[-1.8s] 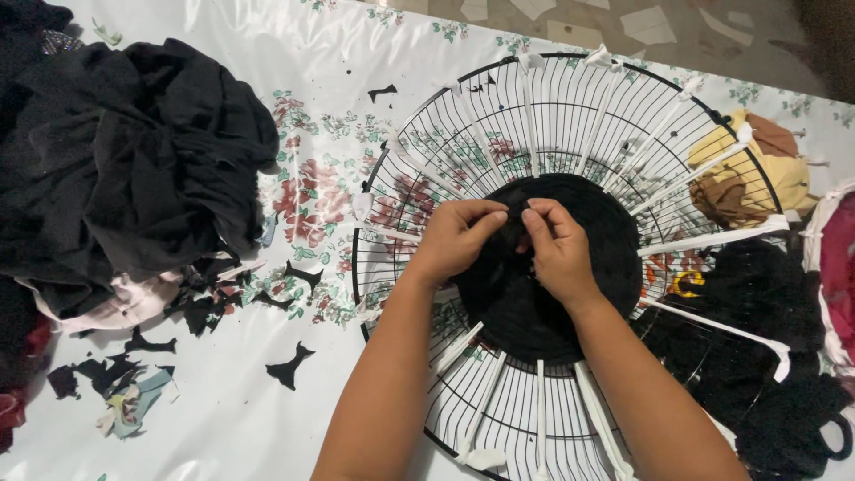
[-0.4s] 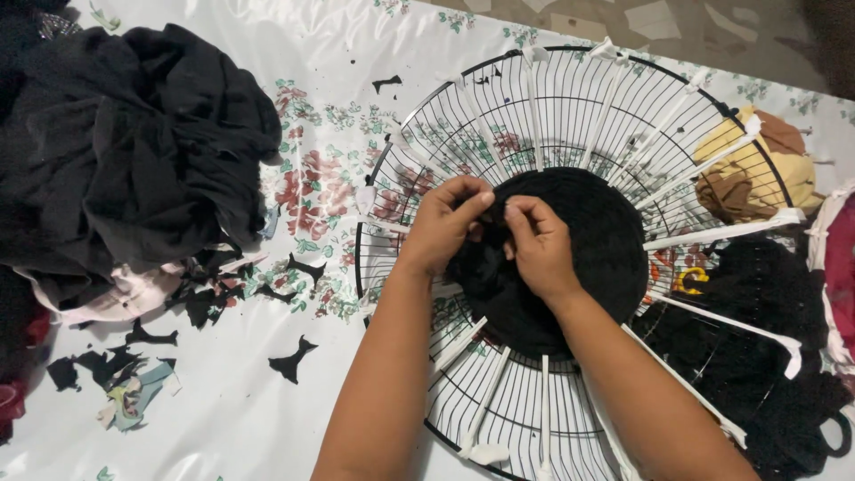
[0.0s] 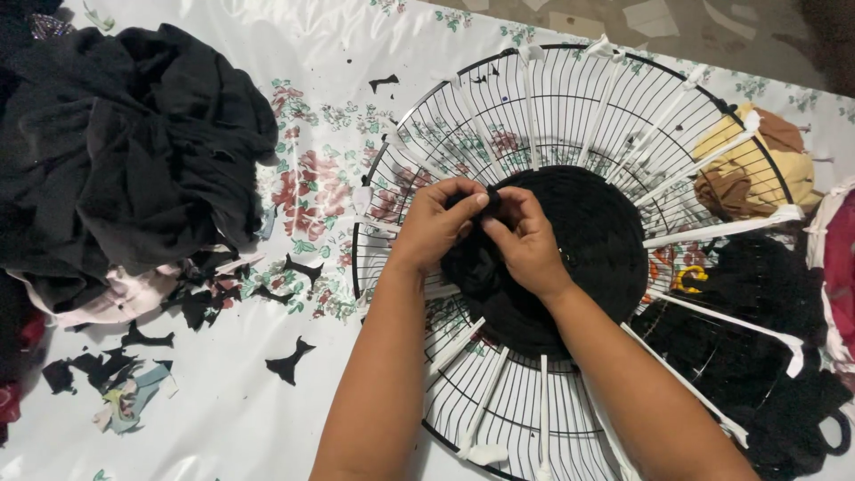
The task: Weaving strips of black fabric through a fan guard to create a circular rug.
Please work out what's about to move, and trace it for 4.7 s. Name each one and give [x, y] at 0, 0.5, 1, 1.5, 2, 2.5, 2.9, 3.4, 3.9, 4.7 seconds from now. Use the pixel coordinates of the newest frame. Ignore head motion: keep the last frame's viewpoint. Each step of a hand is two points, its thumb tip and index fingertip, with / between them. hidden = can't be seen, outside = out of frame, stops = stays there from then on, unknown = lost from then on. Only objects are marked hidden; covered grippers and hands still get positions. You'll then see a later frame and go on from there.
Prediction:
black fabric strip: [478, 243] [481, 236] [487, 245] [486, 247] [482, 241] [490, 246] [482, 250] [475, 247] [458, 255] [501, 245]
left hand: [482, 198]/[483, 197] [437, 169]/[448, 172] [494, 224]/[487, 206] [491, 216]/[489, 211] [476, 195]/[488, 199] [491, 214]/[486, 210] [489, 211]/[483, 221] [474, 195]/[472, 207] [471, 195]/[463, 205] [471, 245]/[485, 239]
right hand: [488, 222]/[494, 195] [507, 211]/[510, 207] [510, 215]/[516, 202] [508, 219]/[504, 208] [519, 204]/[506, 205] [527, 205]/[522, 200] [499, 226]/[487, 206] [498, 225]/[498, 214] [465, 281]/[454, 269] [510, 243]/[522, 201]

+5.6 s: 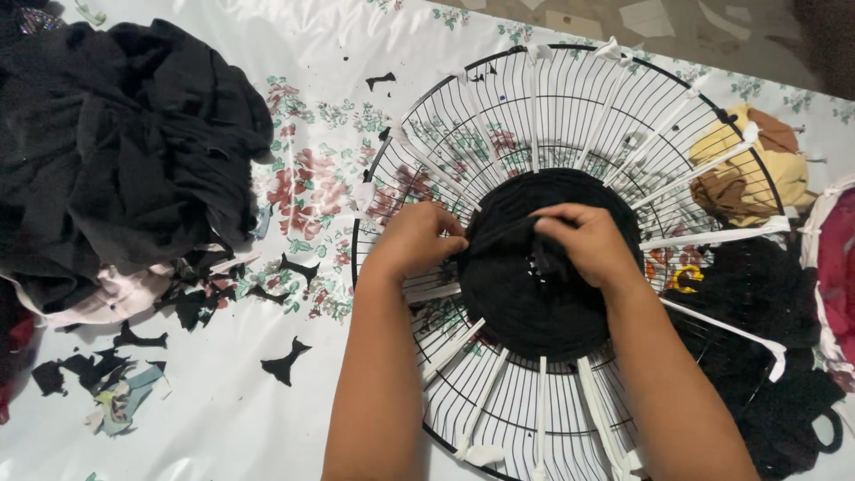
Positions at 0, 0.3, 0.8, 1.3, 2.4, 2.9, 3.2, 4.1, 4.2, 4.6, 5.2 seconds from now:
round wire fan guard with woven rug: [542, 262] [542, 262] [545, 262] [550, 259] [547, 261] [545, 264] [544, 274] [544, 280] [544, 278] [540, 229] [546, 229]
black fabric strip: [508, 234] [481, 248] [449, 266] [444, 269] [469, 282] [514, 286] [512, 284] [518, 275] [519, 270] [521, 203] [521, 220]
left hand: [460, 246]/[458, 237] [451, 246]/[457, 232] [457, 240]/[456, 227] [461, 242]/[459, 227] [463, 252]/[459, 228] [472, 233]/[462, 235] [470, 234]/[471, 221] [402, 239]/[410, 214] [400, 236]/[413, 217] [347, 181]/[361, 160] [397, 214]/[420, 201]
right hand: [539, 230]/[536, 218] [504, 248]/[492, 217] [437, 321]/[430, 296] [481, 312]/[454, 283] [484, 308]/[484, 295] [553, 295]/[549, 285] [543, 297]/[543, 283] [541, 269]/[548, 265] [543, 261]/[551, 257] [543, 197]/[553, 197] [544, 243]/[537, 228]

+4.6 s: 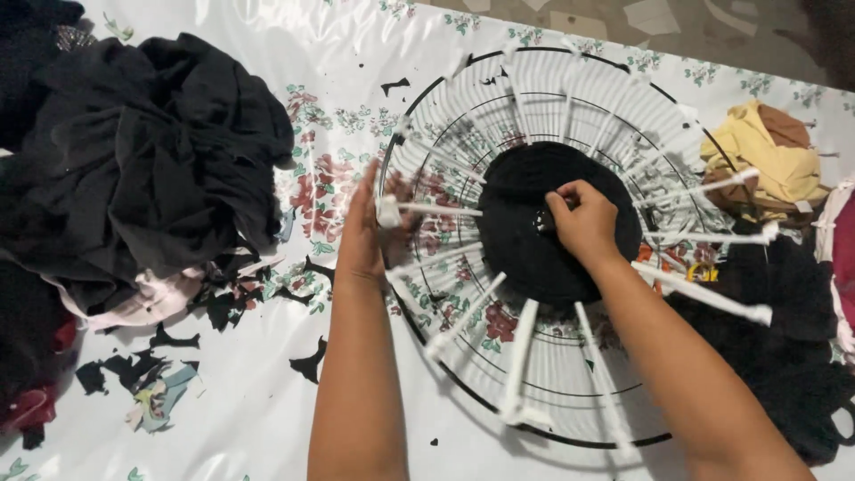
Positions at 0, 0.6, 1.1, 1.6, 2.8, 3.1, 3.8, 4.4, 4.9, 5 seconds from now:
black fabric strip: [529, 202] [530, 217] [494, 203] [463, 195] [560, 244] [518, 248] [499, 188] [521, 243] [480, 189] [465, 164]
left hand: [361, 182]/[373, 161] [410, 212]/[431, 200] [410, 219]/[431, 201] [406, 225]/[422, 210] [410, 220]/[420, 185] [418, 229]/[428, 190] [391, 204]/[408, 180] [394, 209]/[409, 178] stops
right hand: [550, 195]/[560, 195] [553, 239]/[545, 225] [498, 254]/[495, 220] [458, 262]/[449, 226] [627, 238]/[629, 230] [543, 296]/[549, 238] [501, 211]/[509, 185] [530, 249]/[542, 236] [477, 154]/[480, 172] [449, 157]/[453, 170]

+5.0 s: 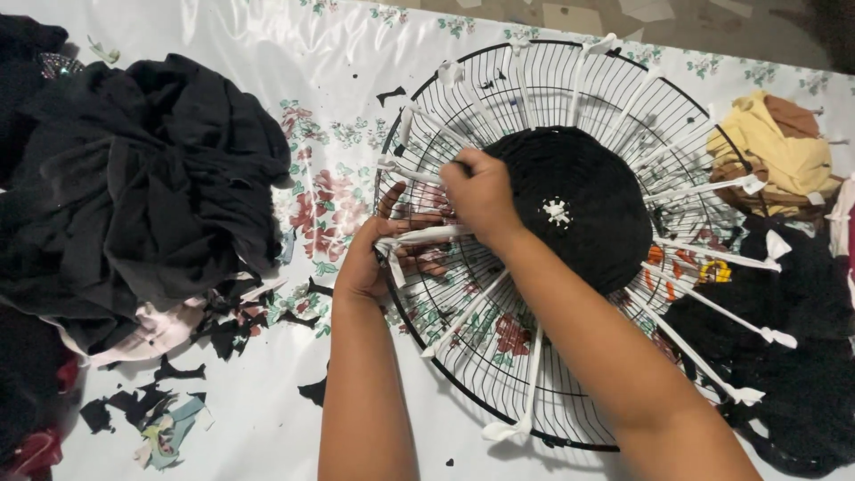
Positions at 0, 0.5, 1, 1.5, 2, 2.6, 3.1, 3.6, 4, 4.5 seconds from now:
black fabric strip: [464, 170] [499, 161] [480, 150] [490, 204] [523, 190] [460, 205] [479, 217] [560, 272] [560, 294] [575, 169]
left hand: [395, 223]/[406, 186] [397, 225]/[409, 189] [396, 224]/[408, 188] [397, 226]/[406, 186] [396, 224]/[406, 184] [398, 225]/[407, 189] [394, 225]/[403, 185] [371, 208]/[412, 210] [343, 190]/[403, 184] [393, 216]/[407, 189]
right hand: [446, 163]/[451, 177] [486, 150]/[503, 149] [440, 170]/[450, 176] [493, 235]/[495, 202] [542, 222]/[543, 206] [471, 241]/[451, 223] [483, 255]/[465, 225] [556, 267]/[555, 254] [553, 284]/[543, 255] [605, 175]/[595, 161]

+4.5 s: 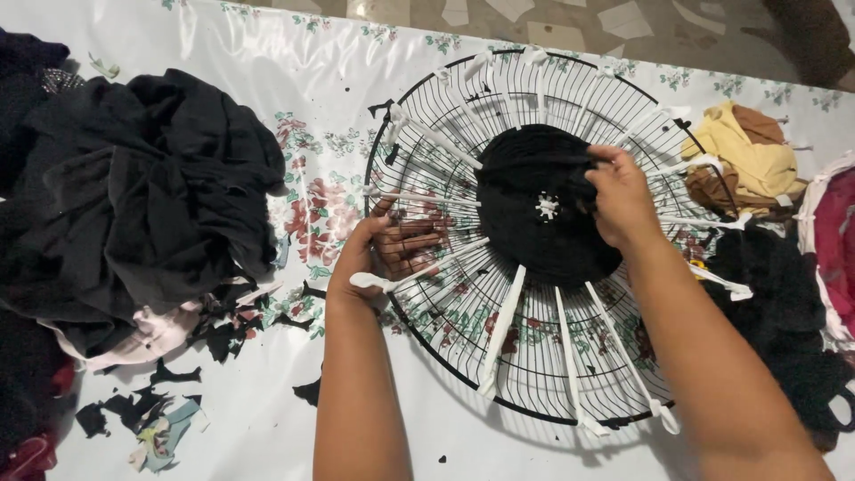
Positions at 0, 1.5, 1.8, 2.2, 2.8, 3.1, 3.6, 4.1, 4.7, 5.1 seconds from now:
round wire fan guard with woven rug: [546, 207] [546, 206] [548, 204] [546, 207] [545, 206] [545, 202] [544, 204] [530, 215] [536, 217] [541, 214]
black fabric strip: [554, 174] [480, 221] [506, 262] [553, 249] [563, 237] [523, 257] [531, 253] [487, 264] [509, 212] [442, 195]
left hand: [383, 220]/[396, 196] [382, 223]/[395, 196] [384, 222]/[395, 201] [382, 223]/[395, 200] [383, 222]/[394, 196] [381, 220]/[392, 194] [369, 206]/[396, 197] [306, 204]/[367, 190] [350, 213]/[377, 185] [357, 213]/[381, 182]
right hand: [583, 178]/[573, 166] [468, 270]/[475, 260] [526, 259]/[508, 240] [599, 213]/[594, 213] [618, 179]/[631, 163] [525, 273]/[523, 245] [554, 255]/[542, 239] [498, 263]/[482, 245] [536, 252]/[524, 240] [448, 217]/[440, 182]

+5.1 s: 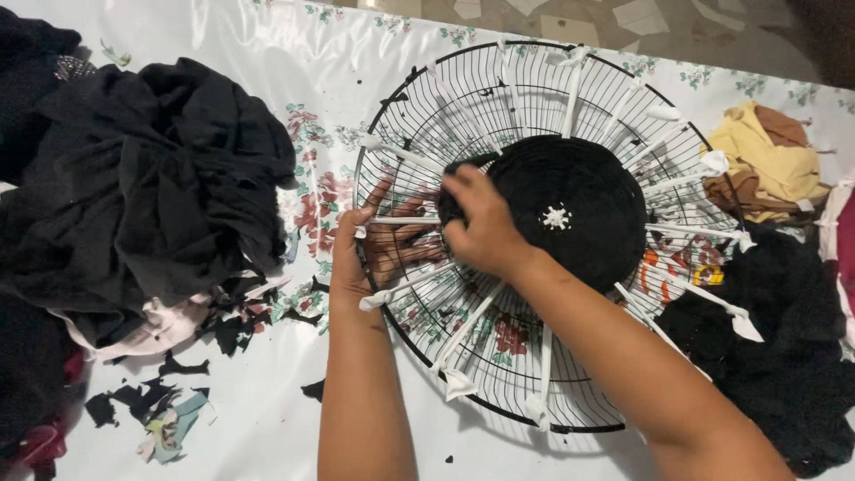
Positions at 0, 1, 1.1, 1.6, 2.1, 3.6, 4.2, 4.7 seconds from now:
black fabric strip: [454, 194] [528, 219] [530, 223] [564, 232] [537, 248] [452, 181] [466, 224] [532, 210]
right hand: [459, 217]/[452, 180] [542, 229]/[539, 205] [561, 225]/[557, 199] [600, 215]/[593, 190] [542, 253]/[551, 243] [441, 245]/[437, 215] [491, 238]/[484, 219] [556, 214]/[552, 210]

